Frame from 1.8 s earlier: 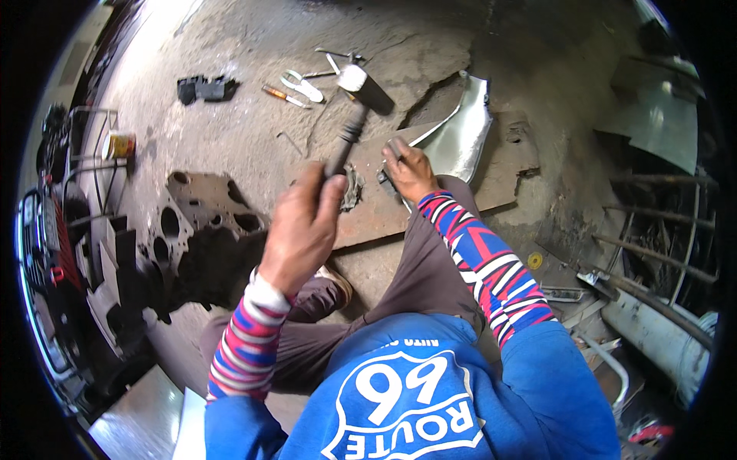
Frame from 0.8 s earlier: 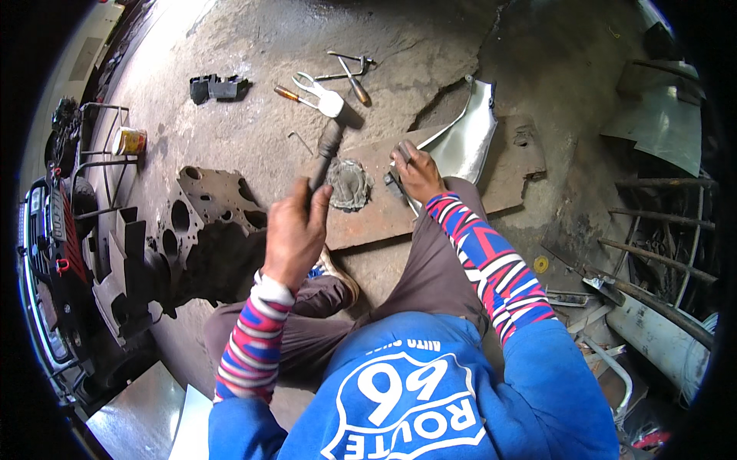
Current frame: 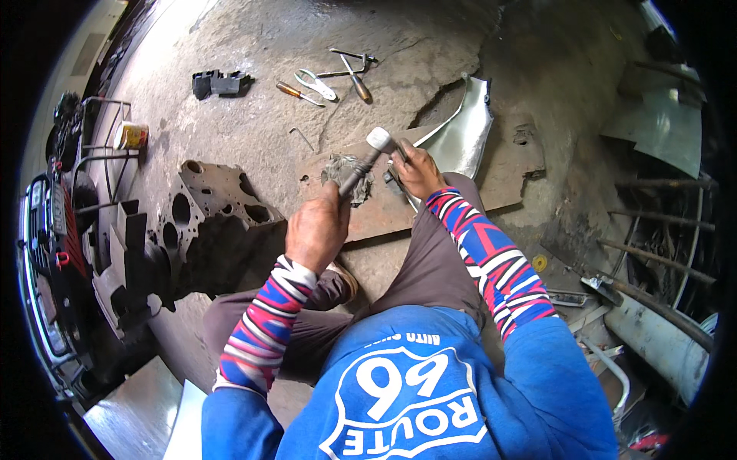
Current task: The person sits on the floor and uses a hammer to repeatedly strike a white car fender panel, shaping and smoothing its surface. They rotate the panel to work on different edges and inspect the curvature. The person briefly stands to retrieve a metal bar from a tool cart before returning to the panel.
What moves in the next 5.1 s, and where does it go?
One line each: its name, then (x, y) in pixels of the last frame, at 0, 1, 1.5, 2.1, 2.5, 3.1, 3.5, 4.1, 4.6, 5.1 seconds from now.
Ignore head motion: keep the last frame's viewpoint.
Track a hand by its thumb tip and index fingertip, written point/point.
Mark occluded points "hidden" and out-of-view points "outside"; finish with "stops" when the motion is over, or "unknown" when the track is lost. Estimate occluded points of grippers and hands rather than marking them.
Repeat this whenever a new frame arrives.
steel hammer: (357, 175) (309, 124) (367, 178) (326, 189) (359, 221) (378, 218) (372, 229) stops
white car fender panel: (459, 138) (459, 138) (459, 138) (459, 138) (459, 138) (459, 138) (429, 161) (413, 178) (375, 176) (360, 216)
flat metal bar: (400, 154) (413, 168) (410, 166) (415, 158) (547, 152) (480, 168) (469, 175) stops
left hand: (348, 197)/(333, 194) (322, 168)/(320, 184) (359, 208)/(347, 207) (332, 216)/(320, 227) (363, 220)/(369, 233) (399, 185)/(394, 191) (427, 203)/(428, 194) (340, 231)/(344, 222) (312, 225)/(331, 204) (279, 228)/(309, 220)
right hand: (392, 161)/(399, 155) (405, 169)/(405, 158) (403, 173)/(404, 157) (410, 148)/(412, 148) (543, 136)/(542, 136) (476, 156)/(493, 144) (443, 135)/(427, 146) (484, 171)/(448, 171) (476, 159)/(424, 154) (433, 199)/(409, 195)

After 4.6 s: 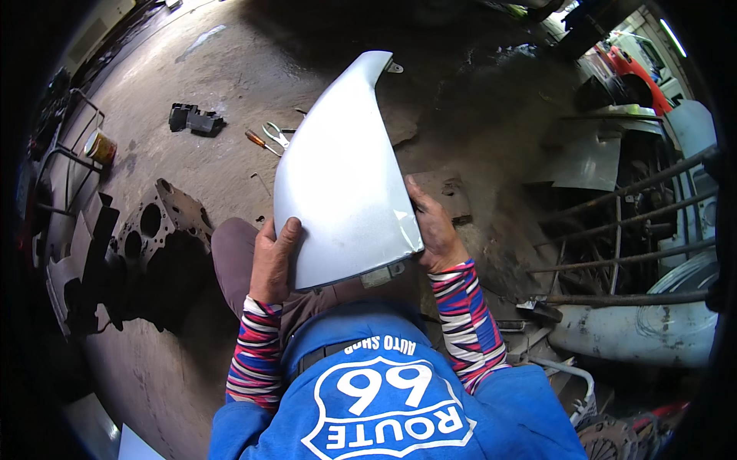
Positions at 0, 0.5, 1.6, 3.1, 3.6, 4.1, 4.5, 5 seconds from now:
white car fender panel: (343, 190) (328, 222) (349, 226) (357, 213) (356, 210) (339, 197) (326, 197) (337, 223)
left hand: (296, 217)/(303, 216) (268, 219)/(289, 220) (289, 235)/(310, 242) (339, 262)/(332, 226) (309, 235)/(324, 230) (293, 223)/(287, 214) (283, 225)/(262, 208) (278, 227)/(283, 222)
right hand: (413, 176)/(378, 176) (381, 213)/(362, 213) (401, 205)/(382, 204) (370, 194)/(357, 199) (391, 197)/(358, 198) (400, 206)/(365, 200) (392, 178)/(356, 194) (394, 186)/(367, 188)

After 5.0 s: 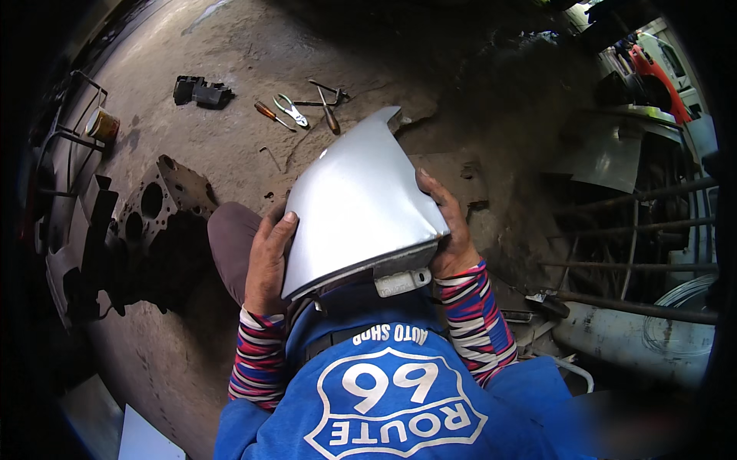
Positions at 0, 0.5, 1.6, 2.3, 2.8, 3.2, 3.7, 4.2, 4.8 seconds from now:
steel hammer: (319, 306) (319, 306) (319, 306) (319, 306) (319, 306) (319, 306) (336, 243) (342, 237) (308, 230)
white car fender panel: (357, 209) (360, 209) (363, 209) (370, 202) (378, 198) (373, 204) (383, 214) (397, 214) (366, 224)
left hand: (291, 212)/(296, 205) (286, 213)/(308, 216) (282, 213)/(307, 220) (298, 226)/(301, 218) (346, 255)/(342, 211) (367, 240)/(354, 216) (343, 246)/(332, 244) (346, 222)/(344, 226) (318, 234)/(315, 217)
right hand: (425, 173)/(393, 172) (424, 175)/(400, 179) (419, 173)/(393, 182) (413, 151)/(394, 157) (411, 141)/(382, 153) (399, 165)/(385, 162) (411, 186)/(407, 181) (434, 180)/(427, 181) (380, 216)/(378, 222)

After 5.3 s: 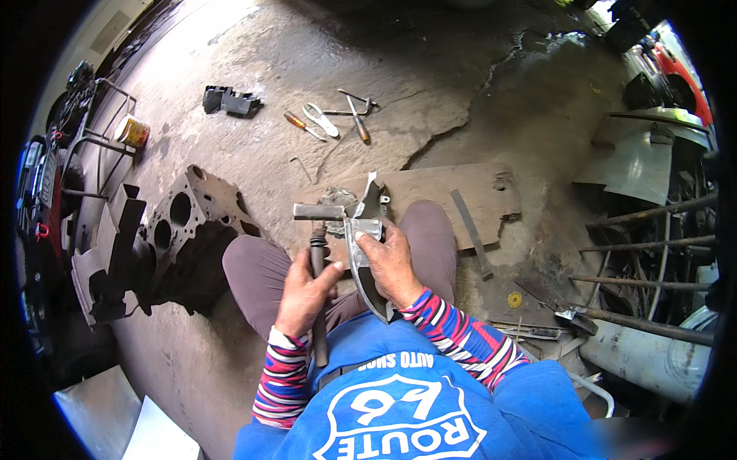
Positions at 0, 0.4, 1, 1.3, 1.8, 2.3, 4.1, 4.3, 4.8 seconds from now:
steel hammer: (318, 259) (320, 255) (318, 258) (312, 250) (316, 219) (281, 227) (291, 254) (289, 254) (292, 250)
white car fender panel: (367, 242) (364, 238) (361, 219) (361, 201) (360, 204) (334, 240) (354, 262) (351, 259) (344, 253)
flat metal bar: (471, 233) (471, 233) (466, 219) (462, 221) (432, 215) (440, 204) (385, 292) (385, 283) (361, 268)
left hand: (340, 263)/(329, 258) (354, 268)/(335, 251) (346, 262)/(326, 256) (345, 251)/(327, 249) (331, 221)/(316, 220) (299, 215)/(294, 219) (316, 240)/(308, 247) (304, 234)/(303, 248) (313, 248)/(310, 226)
right hand: (360, 234)/(356, 230) (451, 226)/(454, 226) (470, 244)/(483, 234) (467, 246)/(479, 238) (443, 241)/(450, 233) (445, 236)/(453, 224) (399, 306)/(371, 284) (373, 295)/(366, 270) (386, 295)/(367, 269)

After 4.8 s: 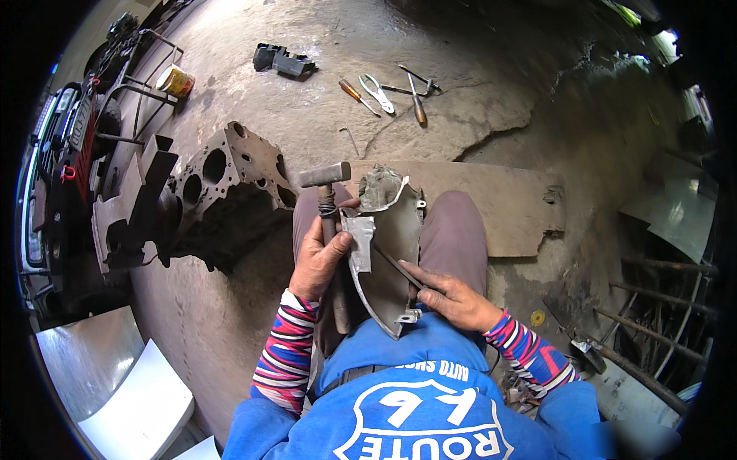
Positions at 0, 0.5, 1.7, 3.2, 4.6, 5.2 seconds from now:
steel hammer: (329, 230) (341, 238) (307, 234) (421, 166) (278, 369) (273, 385)
white car fender panel: (385, 244) (386, 249) (483, 198) (573, 284) (358, 336) (316, 376)
flat metal bar: (405, 274) (413, 285) hidden hidden (427, 426) (328, 415)
left hand: (352, 233)/(353, 206) (369, 254)/(361, 217) (305, 201)/(327, 209) (424, 179)/(415, 173) (286, 376)/(297, 373) (282, 402)/(290, 379)
right hand: (420, 297)/(405, 264) (411, 305)/(406, 273) (457, 249)/(465, 231) (542, 357)/(559, 360) (378, 421)/(375, 400) (318, 442)/(334, 413)

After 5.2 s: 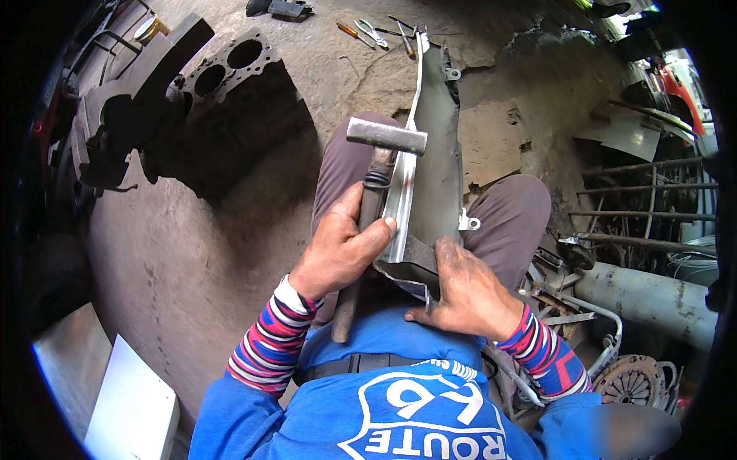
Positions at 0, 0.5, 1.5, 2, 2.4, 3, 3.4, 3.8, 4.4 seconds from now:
steel hammer: (371, 207) (373, 218) (321, 252) (277, 267) (263, 261) (323, 275) (280, 248) (223, 182) (303, 181)
white car fender panel: (428, 172) (435, 182) (433, 200) (422, 200) (429, 194) (435, 195) (437, 191) (441, 187) (443, 184)
flat metal bar: (426, 255) (414, 262) (461, 294) (447, 290) (441, 283) (417, 270) (401, 255) (405, 253) hidden
left hand: (392, 220)/(392, 193) (391, 207)/(390, 208) (335, 272)/(325, 265) (298, 285)/(295, 271) (278, 272)/(279, 263) (319, 288)/(312, 287) (300, 269)/(295, 262) (274, 206)/(268, 198) (315, 203)/(299, 198)
right hand: (415, 313)/(434, 249) (399, 288)/(426, 249) (422, 314)/(436, 277) (405, 305)/(421, 271) (405, 291)/(419, 258) (423, 299)/(417, 245) (416, 249)/(416, 256) (422, 242)/(419, 252) (434, 236)/(421, 243)

